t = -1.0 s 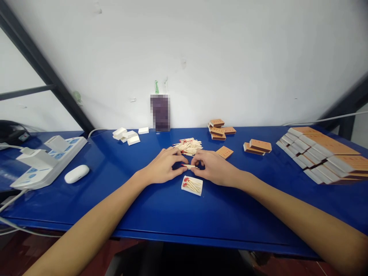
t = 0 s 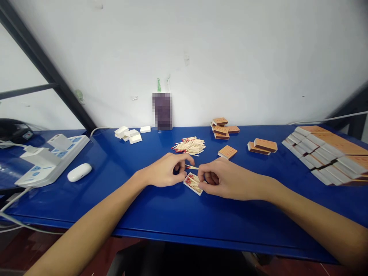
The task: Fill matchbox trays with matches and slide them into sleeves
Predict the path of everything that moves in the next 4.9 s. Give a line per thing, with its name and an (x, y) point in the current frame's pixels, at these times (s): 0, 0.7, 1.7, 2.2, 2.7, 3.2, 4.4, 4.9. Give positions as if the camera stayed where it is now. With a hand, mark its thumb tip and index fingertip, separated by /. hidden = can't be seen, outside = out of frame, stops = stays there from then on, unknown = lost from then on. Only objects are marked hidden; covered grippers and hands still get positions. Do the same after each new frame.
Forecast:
left hand: (185, 176)/(195, 170) (192, 175)/(194, 174) (189, 168)/(189, 169) (184, 165)/(182, 168) (193, 178)/(191, 181) (195, 177)/(192, 177) (191, 163)/(194, 166) (185, 158)/(188, 159)
right hand: (201, 185)/(209, 190) (198, 194)/(202, 183) (196, 199)/(205, 186) (205, 197)/(203, 179) (201, 189)/(200, 176) (196, 187)/(199, 176) (194, 188)/(201, 178) (198, 194)/(203, 183)

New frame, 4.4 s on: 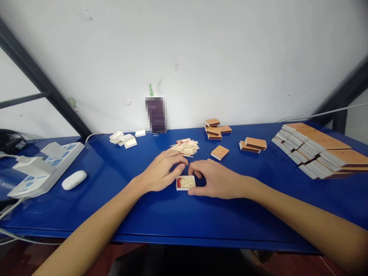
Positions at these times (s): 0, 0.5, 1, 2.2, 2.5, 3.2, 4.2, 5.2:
white matchbox tray: (186, 182) (191, 188) (191, 188) (191, 188) (191, 188) (191, 188) (191, 188) (190, 196)
small bunch of red-tipped matches: hidden hidden hidden (187, 169) (188, 170) (192, 172) (193, 188) hidden
left hand: (184, 165)/(188, 168) (179, 161)/(182, 161) (177, 159)/(180, 152) (175, 162)/(179, 160) (177, 166)/(181, 167) (173, 167)/(180, 167) (179, 166)/(178, 169) (186, 188)/(186, 190)
right hand: (188, 190)/(195, 180) (192, 196)/(197, 184) (191, 157)/(188, 153) (196, 167)/(197, 171) (197, 168)/(197, 169) (201, 173)/(202, 174) (196, 172)/(202, 175) (199, 195)/(202, 188)

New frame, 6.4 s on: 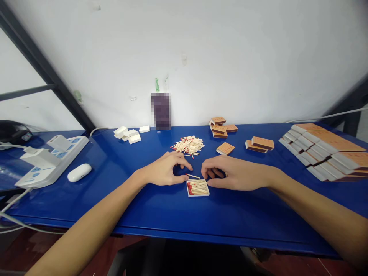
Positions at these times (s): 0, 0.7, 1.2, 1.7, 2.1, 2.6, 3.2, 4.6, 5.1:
white matchbox tray: (198, 188) (198, 188) (198, 188) (196, 186) (196, 179) (196, 178) (195, 182) stops
single red-tipped match: (193, 176) (189, 173) (189, 171) (181, 165) hidden hidden hidden hidden hidden
left hand: (189, 178)/(193, 173) (186, 174)/(186, 173) (186, 170)/(183, 171) (178, 166)/(175, 168) (194, 177)/(193, 177) (196, 180)/(196, 178) (181, 157)/(182, 156) (177, 154)/(184, 152) (183, 154)/(182, 155)
right hand: (208, 183)/(210, 183) (211, 179)/(217, 179) (206, 181)/(208, 183) (199, 195)/(202, 185) (196, 186)/(201, 178) (196, 185)/(203, 177) (200, 162)/(192, 159) (197, 162)/(198, 166) (195, 159)/(193, 157)

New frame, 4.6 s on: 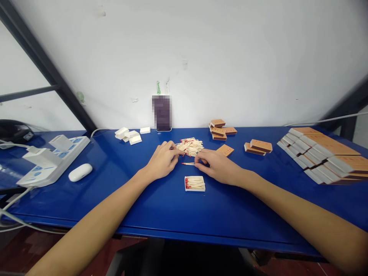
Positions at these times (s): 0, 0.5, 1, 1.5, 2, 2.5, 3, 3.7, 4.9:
small bunch of red-tipped matches: (189, 163) (189, 164) (189, 164) (189, 164) (189, 164) (187, 163) (190, 164) (192, 167) (195, 182)
left hand: (177, 155)/(184, 154) (183, 156)/(182, 156) (181, 155)/(180, 158) (183, 157)/(191, 154) (183, 161)/(192, 159) (178, 156)/(187, 157) (184, 167)/(187, 169) (187, 169)/(186, 168) (194, 197)/(188, 181)
right hand: (197, 163)/(198, 167) (194, 161)/(193, 158) (197, 158)/(193, 157) (198, 158)/(193, 158) (198, 158)/(196, 159) (194, 160)/(194, 165) (193, 165)/(190, 162) (195, 167)/(195, 168) (199, 182)/(199, 181)

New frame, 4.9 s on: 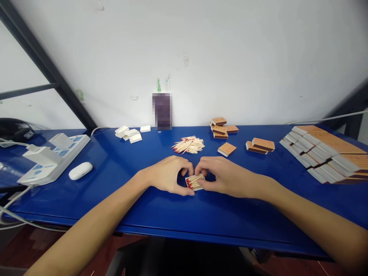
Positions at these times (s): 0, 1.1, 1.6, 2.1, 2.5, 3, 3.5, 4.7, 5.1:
left hand: (194, 196)/(188, 180) (190, 188)/(189, 177) (196, 188)/(190, 174) (183, 153)/(179, 151) (181, 151)/(179, 149) (180, 152)/(179, 152) (186, 159)/(190, 159) (170, 154)/(168, 157) (177, 153)/(174, 159)
right hand: (199, 181)/(200, 180) (205, 182)/(203, 182) (200, 175)/(205, 176) (191, 154)/(192, 152) (192, 155)/(191, 151) (196, 153)/(193, 151) (197, 169)/(197, 171) (199, 167)/(200, 170) (195, 170)/(194, 173)

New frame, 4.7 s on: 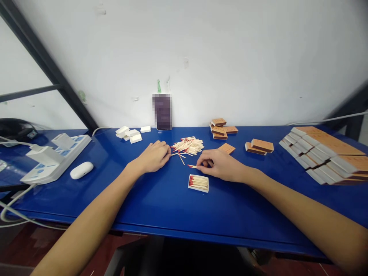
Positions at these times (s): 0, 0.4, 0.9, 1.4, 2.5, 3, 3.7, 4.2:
small bunch of red-tipped matches: (194, 166) (190, 171) (190, 170) (191, 170) (207, 170) (197, 177) hidden hidden
single red-tipped match: (174, 154) (180, 154) (188, 157) (191, 163) hidden hidden hidden hidden
left hand: (170, 154)/(168, 157) (176, 154)/(173, 159) (183, 158)/(180, 164) (188, 162)/(185, 166) (196, 192)/(193, 177) (199, 192)/(186, 176) (198, 195)/(201, 173) (196, 188)/(191, 174)
right hand: (198, 167)/(199, 170) (194, 171)/(193, 173) (195, 172)/(194, 174) (195, 170)/(195, 173) (210, 174)/(212, 173) (197, 181)/(199, 181) (215, 175)/(216, 176) (207, 178)/(208, 179)

